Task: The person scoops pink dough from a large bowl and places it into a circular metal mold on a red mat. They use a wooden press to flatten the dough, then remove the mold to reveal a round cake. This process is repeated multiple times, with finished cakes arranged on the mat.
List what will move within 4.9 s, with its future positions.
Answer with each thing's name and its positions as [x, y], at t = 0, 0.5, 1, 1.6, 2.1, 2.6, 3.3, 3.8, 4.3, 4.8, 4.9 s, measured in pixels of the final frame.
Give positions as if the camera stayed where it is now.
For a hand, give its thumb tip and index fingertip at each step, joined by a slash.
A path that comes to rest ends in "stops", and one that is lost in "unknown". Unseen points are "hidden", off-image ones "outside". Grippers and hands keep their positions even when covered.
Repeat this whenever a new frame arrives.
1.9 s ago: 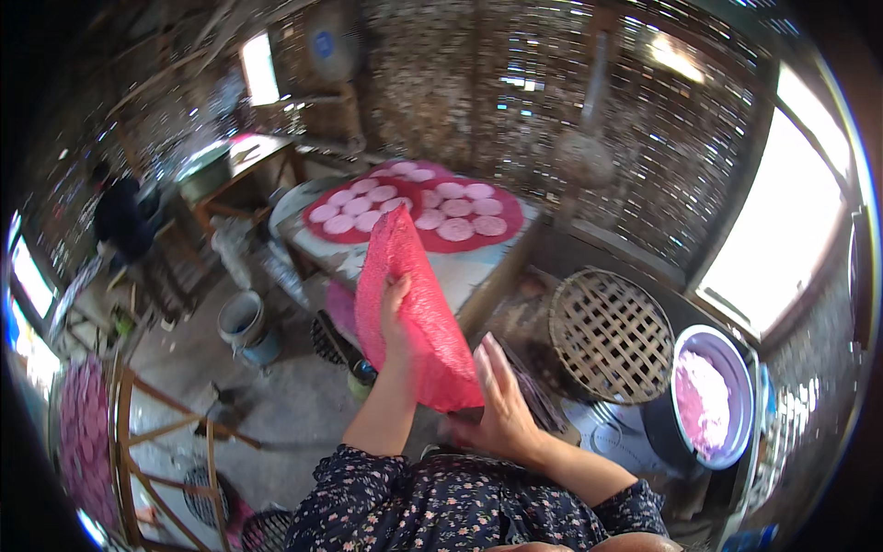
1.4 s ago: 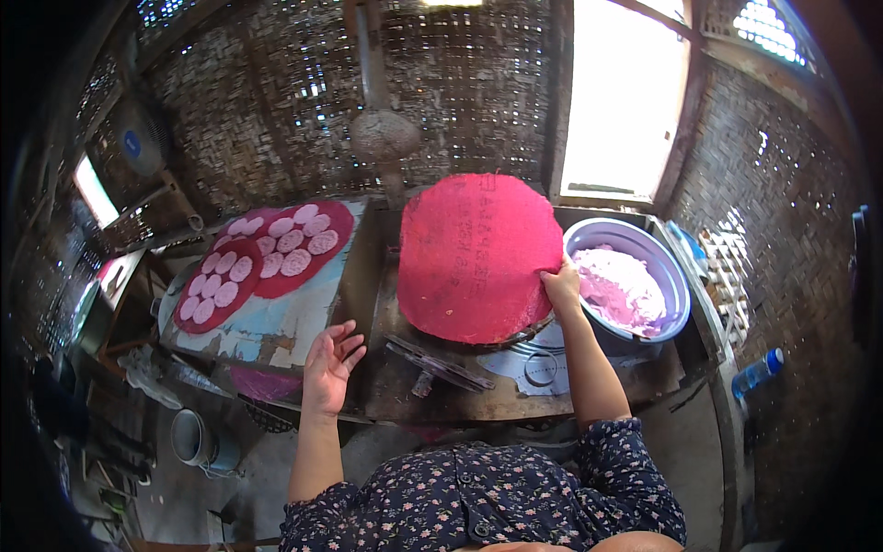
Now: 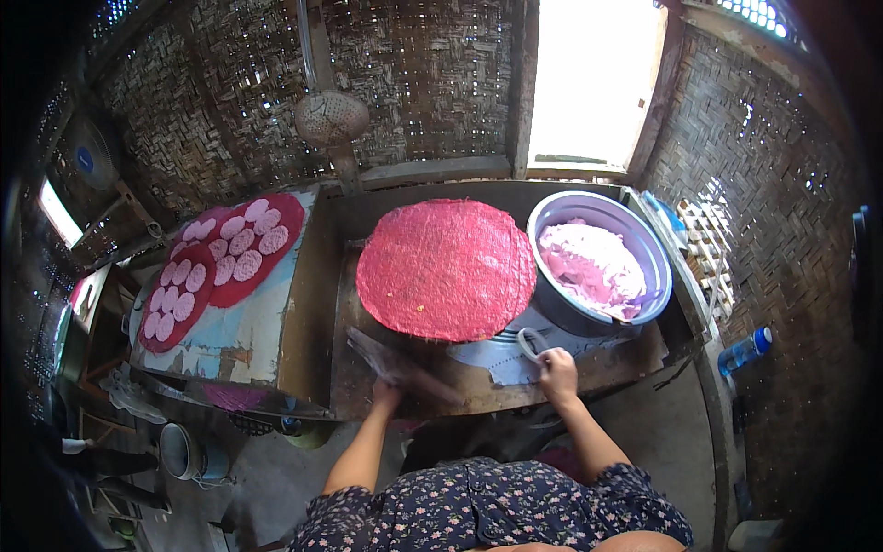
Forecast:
ring mold: [533, 346] [476, 300] stops
wooden press half with metal barrel: [397, 373] [353, 366] [426, 265] [488, 242] [493, 211] [507, 234] [484, 256] [478, 263] [482, 263] [483, 262] [491, 256]
wooden press half with plunger: [407, 364] [343, 359] [436, 238] [672, 250] [571, 214] [578, 240] [556, 266] [558, 269] [560, 267] [562, 268] [568, 264]
wooden spatula: [632, 304] [632, 304] [632, 304] [632, 304] [632, 304] [626, 312] [659, 308] [641, 323] [651, 316] [646, 308] [644, 302]
left hand: [404, 382]/[395, 369] [349, 356]/[356, 346] [425, 283]/[414, 278] [509, 275]/[488, 253] [499, 210]/[486, 193] [515, 277]/[478, 253] [502, 298]/[466, 283] [507, 300]/[471, 293] [510, 300]/[474, 290] [507, 299]/[477, 292] [511, 296]/[490, 281]
right hand: [544, 364]/[542, 360] [508, 316]/[497, 310] [467, 242]/[476, 182] [675, 214]/[681, 176] [619, 258]/[619, 235] [620, 318]/[619, 319] [645, 316]/[645, 318] [634, 328]/[629, 328] [633, 322]/[632, 324] [634, 313]/[629, 313] [641, 302]/[637, 303]

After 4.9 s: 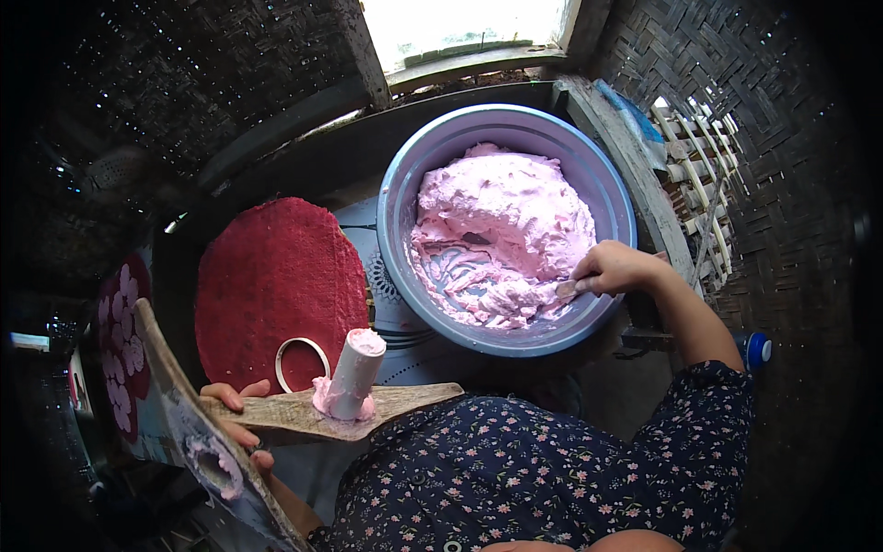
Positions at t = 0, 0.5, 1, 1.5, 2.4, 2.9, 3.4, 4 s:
wooden press half with metal barrel: [211, 462] [386, 314] [362, 267] [399, 273] [384, 279] [358, 259] [387, 248] [361, 205]
wooden press half with plunger: [344, 407] [430, 334] [415, 307] [418, 350] [424, 315] [424, 314] [442, 308] [427, 269]
wooden spatula: [586, 284] [548, 219] [522, 229] [543, 216] [512, 198] [446, 149] [467, 185] [475, 186]
left hand: [280, 453]/[253, 436] [402, 329]/[372, 278] [369, 276]/[348, 248] [402, 288]/[379, 254] [390, 293]/[370, 263] [369, 271]/[356, 244] [370, 257]/[359, 233] [378, 235]/[370, 212]
right hand: [580, 292]/[576, 283] [584, 264]/[547, 222] [477, 337]/[484, 329] [455, 342]/[449, 330] [454, 320]/[467, 285] [474, 290]/[471, 267] [471, 285]/[480, 272] [474, 312]/[476, 288]

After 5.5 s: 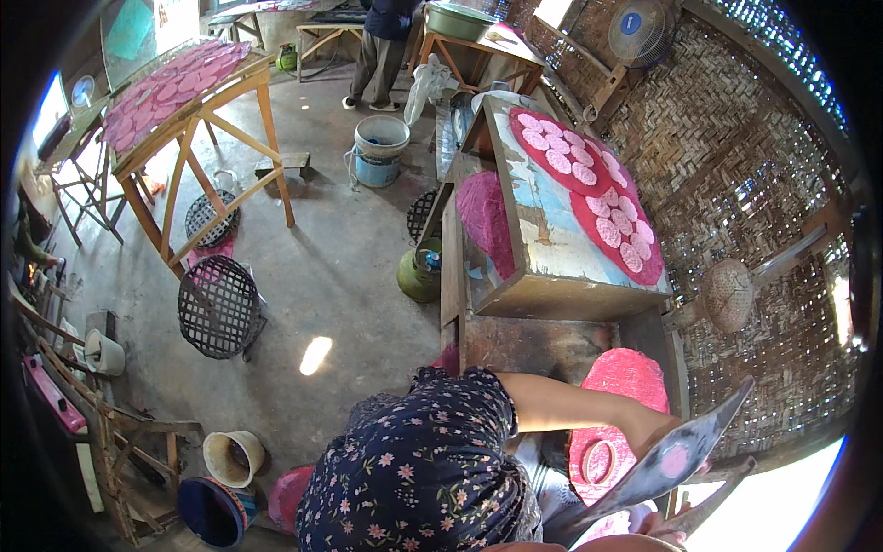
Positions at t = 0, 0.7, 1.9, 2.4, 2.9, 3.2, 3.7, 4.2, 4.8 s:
wooden press half with metal barrel: [672, 461] [635, 428] [662, 499] [629, 472] [631, 452] [640, 455] [624, 459] [630, 466] [585, 391]
wooden press half with plunger: [697, 511] [684, 472] [721, 501] [662, 483] [657, 458] [664, 462] [645, 468] [651, 472] [590, 346]
left hand: [655, 486]/[686, 467] [616, 460]/[638, 444] [718, 437]/[781, 384] [666, 373]/[682, 388] [660, 339]/[676, 358] [668, 349]/[679, 366] [652, 354]/[660, 375] [654, 351]/[671, 377] [609, 374]/[613, 358]
right hand: [634, 490]/[650, 479] [625, 506]/[698, 477] outside/[609, 528] [663, 531]/[611, 518] [649, 512]/[617, 498] [655, 511]/[627, 507] [638, 517]/[607, 517] [649, 522]/[613, 516] [611, 471]/[611, 471]

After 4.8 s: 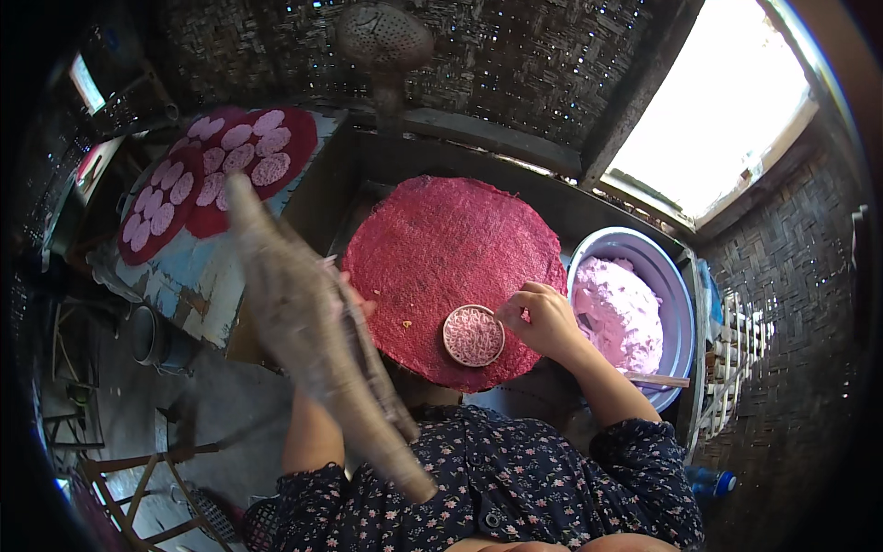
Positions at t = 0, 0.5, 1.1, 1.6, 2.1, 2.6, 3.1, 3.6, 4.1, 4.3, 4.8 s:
ring mold: [473, 335] [473, 336] [422, 312] stops
wooden press half with metal barrel: [362, 345] [275, 352] [275, 353] [307, 350] [419, 293] [431, 296] [435, 268] [432, 299] [444, 294] [455, 284] [296, 335]
wooden press half with plunger: [306, 324] [216, 370] [229, 368] [293, 339] [449, 253] [449, 263] [441, 247] [439, 280] [454, 282] [456, 260] [282, 325]
left hand: [355, 302]/[342, 284] [263, 340]/[283, 336] [295, 342]/[292, 339] [323, 317]/[312, 298] [286, 184]/[329, 149] [311, 209]/[340, 188] [304, 187]/[329, 177] [306, 212]/[334, 207] [318, 210]/[350, 204] [293, 197]/[352, 173] [261, 320]/[276, 275]
right hand: [501, 319]/[504, 312] [499, 322]/[508, 318] [448, 289]/[456, 289] [434, 307]/[438, 287] [525, 267]/[500, 324] [507, 273]/[500, 316] [494, 254]/[504, 282] [495, 296]/[506, 319] [505, 302]/[518, 327] [512, 280]/[509, 321] [446, 285]/[451, 283]

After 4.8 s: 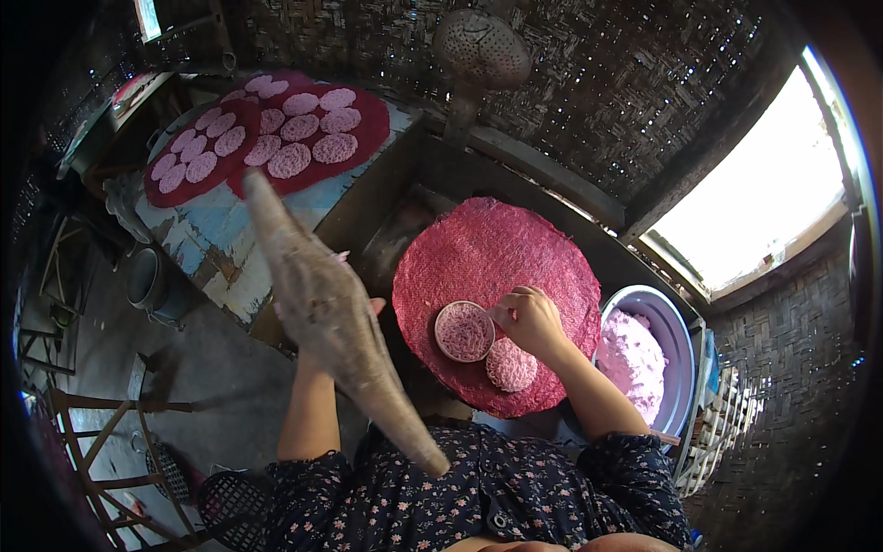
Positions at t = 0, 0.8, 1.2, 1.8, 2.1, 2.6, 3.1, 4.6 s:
ring mold: [464, 331] [442, 275] stops
wooden press half with metal barrel: [338, 328] [315, 330] [340, 318] [574, 360] [564, 360] [549, 455] [412, 491] [451, 437]
wooden press half with plunger: [324, 315] [289, 331] [334, 313] [666, 405] [735, 428] [605, 399] [490, 427] [507, 435]
wooden spatula: [662, 437] [662, 437] [662, 437] [662, 437] [662, 437] [660, 437] [646, 415] [627, 440]
left hand: [303, 304]/[329, 261] [257, 304]/[289, 280] [359, 313]/[360, 270] [554, 376]/[546, 358] [574, 373]/[580, 354] [525, 490]/[569, 416] [420, 527]/[425, 468] [480, 482]/[442, 438]
right hand: [492, 310]/[496, 308] [474, 262]/[477, 262] [471, 254]/[485, 241] [638, 427]/[660, 378] [783, 446]/[807, 430] [622, 418]/[626, 405] [629, 411]/[626, 409] [613, 444]/[611, 442]

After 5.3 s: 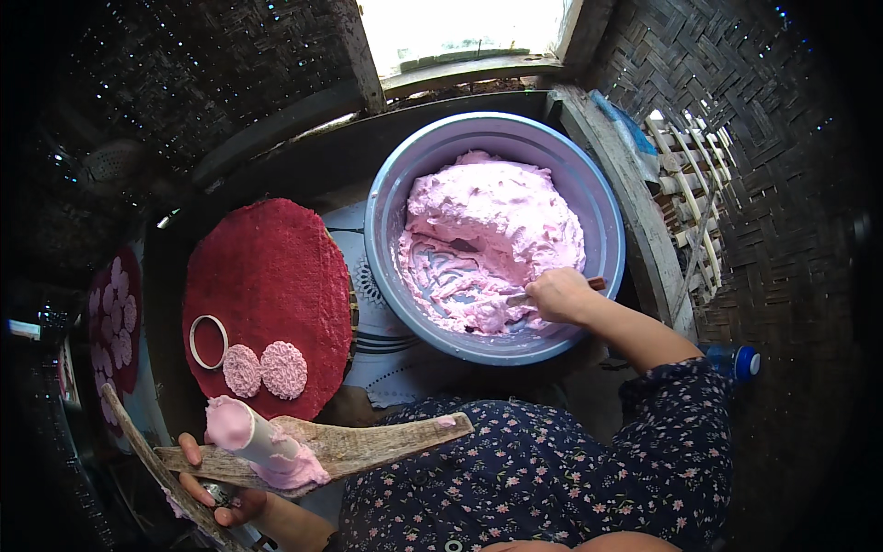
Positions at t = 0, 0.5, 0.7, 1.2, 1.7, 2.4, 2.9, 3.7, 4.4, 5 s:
wooden press half with metal barrel: [168, 490] [177, 500] [180, 502] [215, 472] [399, 296] [350, 257] [371, 266] [379, 231] [336, 224] [184, 326]
wooden press half with plunger: [290, 455] [297, 460] [297, 462] [321, 415] [381, 343] [397, 306] [406, 318] [435, 286] [421, 303] [303, 400]
wooden spatula: [549, 293] [568, 307] [545, 303] [539, 288] [534, 225] [524, 206] [470, 311] [464, 241] [482, 250] [485, 316]
left hand: [221, 520]/[213, 489] [230, 527]/[218, 499] [233, 530]/[219, 499] [273, 463]/[238, 432] [396, 315]/[387, 274] [350, 265]/[347, 243] [373, 280]/[364, 254] [380, 236]/[376, 213] [379, 245]/[359, 197] [195, 354]/[216, 347]
right hand: [549, 300]/[547, 298] [557, 323]/[560, 315] [531, 314]/[531, 309] [564, 290]/[568, 297] [568, 231]/[540, 193] [535, 234]/[550, 194] [408, 327]/[391, 315] [476, 247]/[485, 234] [504, 276]/[522, 272] [514, 331]/[515, 314]

